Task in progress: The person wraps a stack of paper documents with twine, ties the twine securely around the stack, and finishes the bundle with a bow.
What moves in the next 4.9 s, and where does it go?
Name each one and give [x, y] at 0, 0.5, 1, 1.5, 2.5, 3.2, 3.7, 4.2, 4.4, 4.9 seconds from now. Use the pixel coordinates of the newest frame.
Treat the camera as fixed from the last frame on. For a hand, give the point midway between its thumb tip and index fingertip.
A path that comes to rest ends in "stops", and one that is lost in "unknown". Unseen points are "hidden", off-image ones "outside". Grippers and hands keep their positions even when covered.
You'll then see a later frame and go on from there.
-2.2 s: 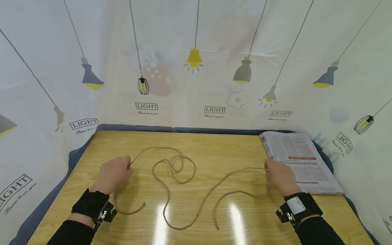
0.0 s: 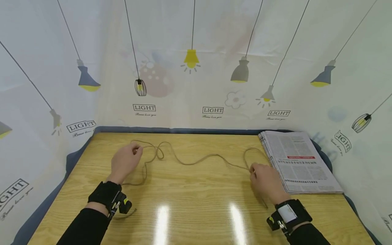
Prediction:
left hand: [146, 147] [140, 144] [151, 163] [143, 149] [150, 143] [101, 167] [133, 147] [153, 163] [151, 163] [141, 149]
right hand: [250, 170] [263, 172] [245, 176] [241, 183] [221, 174] [234, 170] [235, 171] [239, 161] [243, 159] [242, 163]

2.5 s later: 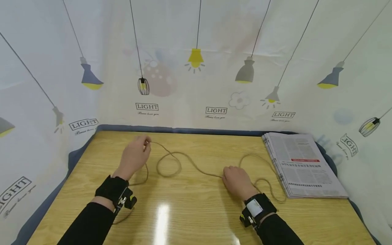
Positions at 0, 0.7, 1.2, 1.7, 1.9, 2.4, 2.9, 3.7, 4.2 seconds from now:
length of brown twine: [189, 159] [179, 163] [182, 163] [185, 166] [186, 165] [189, 157] [193, 169] [203, 163] [203, 162]
left hand: [152, 143] [103, 166] [135, 146] [155, 163] [153, 163] [143, 149] [124, 153] [167, 173] [161, 170]
right hand: [224, 175] [237, 171] [238, 172] [242, 162] [246, 160] [245, 164] [234, 169] [260, 163] [285, 150]

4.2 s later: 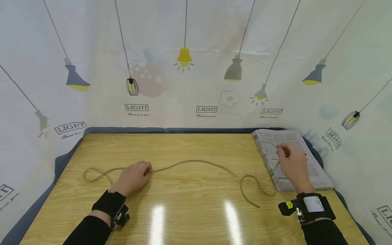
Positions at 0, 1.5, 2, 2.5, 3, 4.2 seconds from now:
right hand: [274, 146] [265, 173] [262, 173] [297, 157] [274, 170] [264, 174]

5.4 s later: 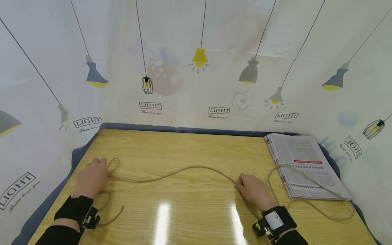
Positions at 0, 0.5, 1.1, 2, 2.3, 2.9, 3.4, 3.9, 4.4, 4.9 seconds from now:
length of brown twine: [199, 166] [198, 167] [196, 177] [198, 178] stops
left hand: [113, 168] [144, 177] [126, 171] [121, 169] [121, 169] [126, 188] [121, 184] [159, 171] [172, 173] [176, 174]
right hand: [236, 184] [251, 198] [260, 179] [258, 182] [258, 179] [256, 178] [256, 175] [266, 159] [273, 161] [276, 167]

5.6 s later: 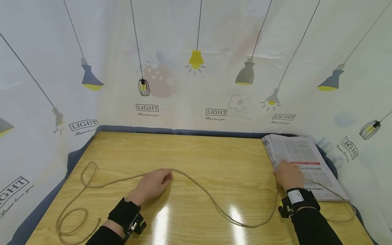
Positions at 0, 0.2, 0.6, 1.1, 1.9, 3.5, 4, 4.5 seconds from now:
length of brown twine: [196, 182] [196, 181] [195, 182] [194, 180] [194, 180] [192, 176] [207, 196] [196, 179]
stack of newspapers: [303, 166] [304, 166] [304, 165] [306, 166] [304, 158] [271, 135] [260, 131] [223, 137]
left hand: [173, 177] [173, 177] [172, 177] [179, 175] [242, 163] [264, 131] [246, 129] [209, 130]
right hand: [275, 170] [276, 167] [278, 166] [282, 165] [287, 158] [280, 177] [286, 178] [267, 173]

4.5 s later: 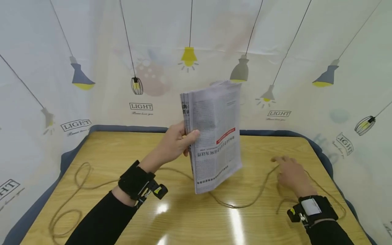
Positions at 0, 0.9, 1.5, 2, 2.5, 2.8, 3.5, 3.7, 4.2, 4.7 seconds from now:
length of brown twine: [191, 178] [224, 184] [193, 181] stops
stack of newspapers: [214, 137] [194, 159] [202, 167] [196, 169] [196, 167] [193, 160] [191, 174] [191, 176] [191, 179] [196, 184]
left hand: [202, 129] [178, 150] [184, 159] [172, 157] [175, 160] [171, 150] [172, 158] [171, 163] [171, 167] [173, 173]
right hand: [263, 171] [243, 176] [218, 158] [213, 161] [208, 167] [208, 159] [209, 161] [209, 165] [212, 171] [216, 174]

